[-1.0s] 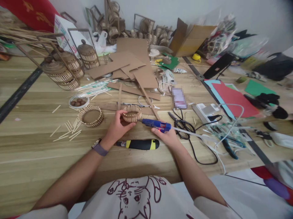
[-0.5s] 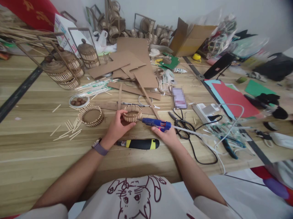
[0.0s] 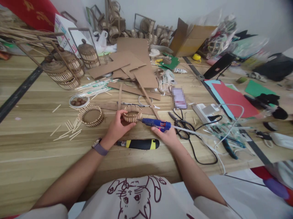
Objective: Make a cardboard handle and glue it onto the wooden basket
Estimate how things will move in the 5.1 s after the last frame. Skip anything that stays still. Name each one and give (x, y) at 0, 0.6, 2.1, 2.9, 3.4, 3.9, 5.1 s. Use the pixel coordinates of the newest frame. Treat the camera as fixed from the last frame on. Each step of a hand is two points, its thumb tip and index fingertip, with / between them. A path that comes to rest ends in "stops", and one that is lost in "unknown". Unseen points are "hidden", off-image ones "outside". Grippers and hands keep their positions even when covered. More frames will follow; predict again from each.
blue hot glue gun: (157, 123) (157, 123) (160, 122) (157, 125) (156, 125) (156, 125) (166, 117)
right hand: (150, 128)/(152, 126) (150, 128)/(152, 125) (152, 126)/(153, 125) (151, 130)/(153, 128) (150, 129)/(153, 128) (150, 129)/(153, 129) (162, 129)/(160, 119)

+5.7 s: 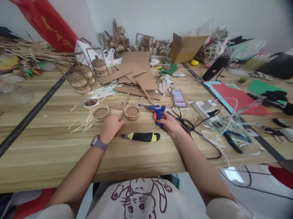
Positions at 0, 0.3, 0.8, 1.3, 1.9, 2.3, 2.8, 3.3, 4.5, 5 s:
long cardboard strip: (125, 103) (119, 99) (150, 68) (163, 73) (159, 69) (153, 67) (156, 68) (157, 68) (152, 68) (149, 68)
left hand: (121, 121)/(119, 125) (119, 120)/(116, 121) (136, 120)/(134, 115) (133, 121)/(134, 119) (133, 122)/(133, 122) (135, 121)/(135, 121) (135, 120)/(135, 120) (135, 120)/(135, 120) (138, 121)/(136, 119) (138, 122)/(137, 120)
right hand: (157, 121)/(156, 115) (159, 116)/(159, 115) (140, 110)/(142, 111) (150, 102)/(152, 97) (143, 109)/(143, 108) (142, 111)/(142, 111) (140, 112)/(139, 112) stops

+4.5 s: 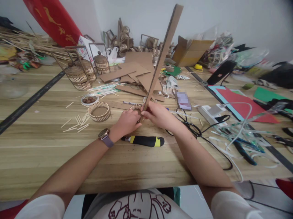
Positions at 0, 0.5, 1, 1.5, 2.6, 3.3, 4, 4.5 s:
long cardboard strip: (160, 64) (158, 64) (154, 64) (153, 64) (154, 65) (155, 65) (153, 67) (155, 67)
right hand: (143, 113)/(142, 112) (142, 112)/(142, 112) (142, 114)/(140, 114) (142, 114)/(141, 114) (142, 114)/(140, 114) (142, 114)/(140, 115) (141, 119)/(138, 117) (141, 119)/(140, 118)

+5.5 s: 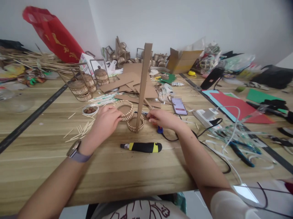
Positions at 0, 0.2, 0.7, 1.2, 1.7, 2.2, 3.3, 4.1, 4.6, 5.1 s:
round wooden stick basket: (124, 110) (135, 114) (137, 116) (137, 117) (136, 118) (135, 119) (132, 117) (131, 117) hidden hidden
long cardboard strip: (143, 86) (143, 86) (143, 86) (143, 86) (143, 86) (145, 90) (139, 68) (137, 71) (136, 53) (141, 65)
left hand: (120, 118)/(122, 118) (129, 118)/(132, 121) (131, 120)/(133, 122) (130, 122)/(133, 124) (133, 129)/(127, 106) unknown
right hand: (150, 120)/(148, 119) (151, 119)/(148, 119) (150, 121)/(148, 120) (149, 121)/(147, 121) (148, 127)/(147, 123) (145, 130)/(143, 128) (155, 100)/(126, 114) (152, 97)/(124, 118) unknown

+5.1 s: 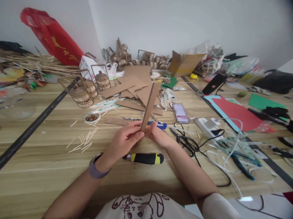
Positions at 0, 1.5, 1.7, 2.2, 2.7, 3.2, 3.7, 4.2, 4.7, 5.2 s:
round wooden stick basket: hidden hidden hidden hidden hidden hidden hidden hidden (139, 140) (128, 143)
round wooden stick basket: hidden (135, 126) (135, 126) (135, 126) (136, 127) (136, 128) (136, 130) (137, 130) (137, 132) (128, 133)
long cardboard strip: (149, 109) (147, 109) (145, 110) (144, 110) (144, 111) (143, 111) (137, 107) (135, 110) (136, 111) (132, 115)
left hand: (144, 132)/(149, 131) (144, 129)/(146, 127) (143, 128)/(145, 127) (143, 128)/(146, 126) (143, 128)/(145, 128) (141, 128)/(145, 127) (140, 127)/(143, 129) (140, 127)/(145, 126) (137, 124)/(142, 129) (122, 118)/(125, 129)
right hand: (150, 121)/(130, 136) (141, 128)/(132, 125) (141, 127)/(131, 125) (140, 127)/(131, 125) (142, 128)/(133, 130) (140, 127)/(140, 135) (137, 121)/(133, 126) (135, 120)/(130, 112) (146, 112)/(139, 113) (141, 123)/(133, 129)

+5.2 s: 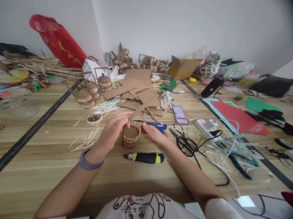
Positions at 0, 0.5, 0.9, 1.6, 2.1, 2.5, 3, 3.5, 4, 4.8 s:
round wooden stick basket: (130, 141) (126, 138) (126, 138) (122, 138) (125, 138) hidden hidden hidden hidden hidden
round wooden stick basket: (131, 132) (126, 131) (126, 130) (121, 130) (125, 130) hidden hidden hidden hidden hidden
long cardboard strip: (136, 113) (131, 113) (132, 114) (129, 116) (136, 116) (139, 115) hidden hidden hidden (142, 116)
left hand: (125, 117)/(127, 128) (118, 114)/(123, 117) (119, 116)/(125, 117) (114, 112)/(120, 114) (130, 116)/(132, 114) (136, 117)/(139, 118) (137, 117)/(140, 120) (135, 115)/(139, 116) (134, 113)/(137, 115) (138, 116)/(139, 117)
right hand: (142, 123)/(134, 129) (148, 115)/(141, 121) (148, 106)/(148, 117) (142, 112)/(142, 122) (142, 112)/(142, 122) (141, 112)/(141, 121) (140, 115)/(143, 122) (137, 111)/(141, 119) (137, 111)/(139, 119) (146, 113)/(150, 118)

